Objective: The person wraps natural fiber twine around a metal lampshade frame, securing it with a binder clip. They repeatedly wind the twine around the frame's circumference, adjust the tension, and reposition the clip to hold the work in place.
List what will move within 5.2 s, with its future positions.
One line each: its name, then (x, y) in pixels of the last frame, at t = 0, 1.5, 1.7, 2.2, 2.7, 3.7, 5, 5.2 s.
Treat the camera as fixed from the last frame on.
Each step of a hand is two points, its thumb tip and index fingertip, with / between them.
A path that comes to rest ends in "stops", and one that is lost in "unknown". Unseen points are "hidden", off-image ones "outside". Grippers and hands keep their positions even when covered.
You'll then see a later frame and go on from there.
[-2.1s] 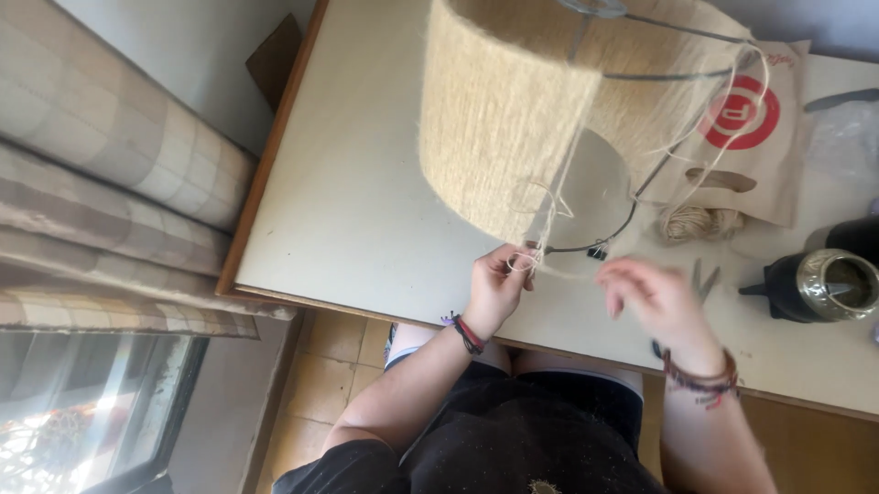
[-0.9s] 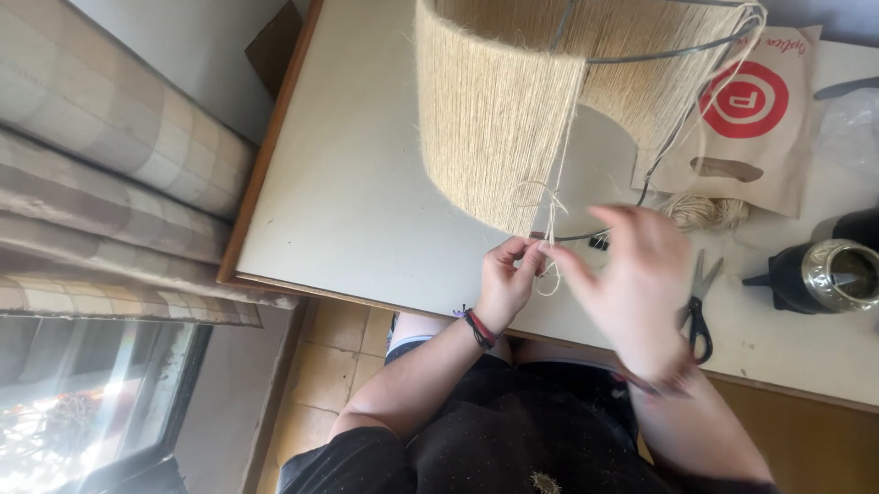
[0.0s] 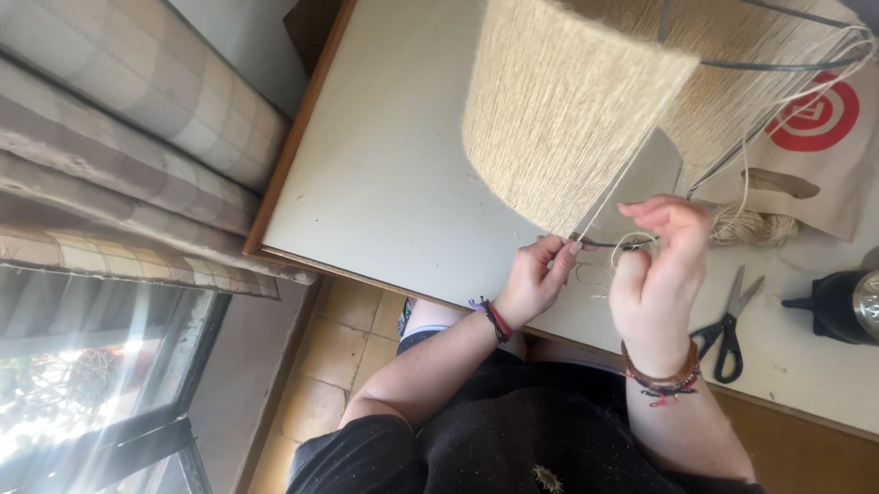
twine-wrapped metal lampshade frame: (646, 103) (647, 107) (644, 115) (644, 123) (651, 122) (646, 119) (672, 124) (669, 116)
black binder clip: (632, 248) hidden (639, 259) (638, 253) (652, 260) (634, 247) stops
loose strand of twine: (618, 247) (724, 177) (691, 167) (755, 114) (662, 182) (655, 211) (596, 265) (596, 263)
left hand: (580, 244)/(579, 268) (658, 170)/(642, 163) (652, 191)/(639, 188) (659, 194)/(647, 189) (654, 171)/(644, 175) (572, 265)/(567, 284) (603, 231)/(611, 252) (578, 221)/(591, 234)
right hand: (648, 257)/(650, 218) (581, 230)/(583, 240) (660, 138)/(646, 165) (747, 129)/(743, 106) (694, 188)/(690, 176) (761, 152)/(755, 145) (597, 298)/(587, 284) (659, 308)/(646, 327)

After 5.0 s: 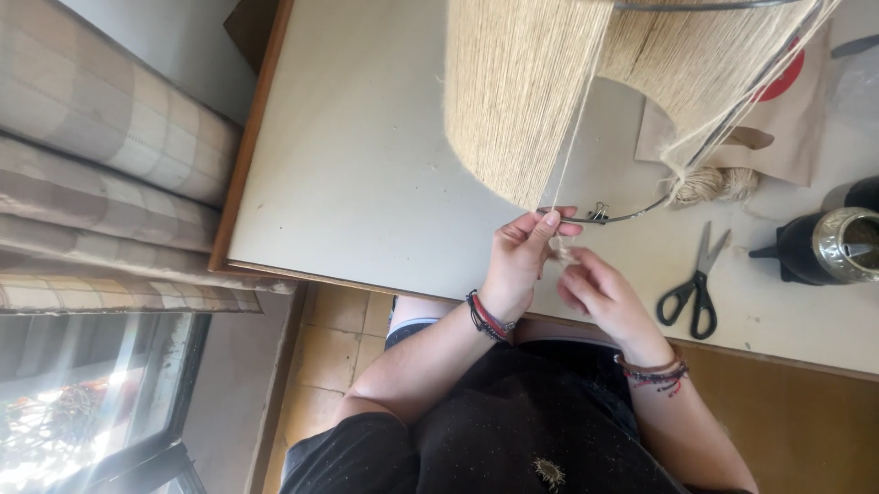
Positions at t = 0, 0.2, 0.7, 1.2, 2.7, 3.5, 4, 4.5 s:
twine-wrapped metal lampshade frame: (611, 89) (608, 82) (593, 70) (623, 77) (615, 107) (611, 114) (613, 117) (600, 104)
loose strand of twine: (559, 240) (560, 238) (514, 223) (547, 212) (686, 196) (660, 126) (678, 173) (671, 173)
left hand: (559, 205)/(570, 226) (534, 198)/(549, 210) (500, 188)/(509, 215) (545, 220)/(549, 235) (608, 180)/(596, 172) (629, 187)/(604, 145) (653, 162)/(661, 160) (597, 187)/(602, 188)
right hand: (565, 273)/(554, 260) (627, 275)/(618, 296) (691, 269)/(701, 253) (561, 217)/(551, 185) (561, 194)/(555, 211) (674, 119)/(661, 135) (646, 229)/(646, 204) (642, 184)/(623, 193)

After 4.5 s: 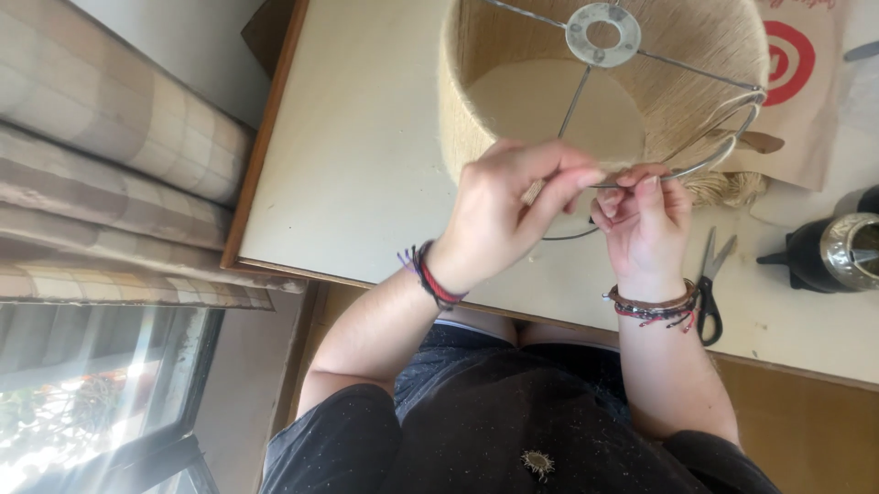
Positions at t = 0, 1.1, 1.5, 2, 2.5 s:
twine-wrapped metal lampshade frame: (602, 99) (580, 96) (583, 94) (583, 88) (572, 85)
loose strand of twine: (673, 167) (605, 195) (601, 194) (596, 194) (590, 212)
left hand: (595, 178)/(601, 181) (568, 224)/(583, 225) (566, 225)/(579, 224) (562, 221)/(578, 219) (558, 226)/(577, 221)
right hand: (647, 180)/(628, 189) (594, 206)/(597, 175) (566, 214)/(564, 207) (573, 222)/(566, 214) (604, 191)/(605, 196)

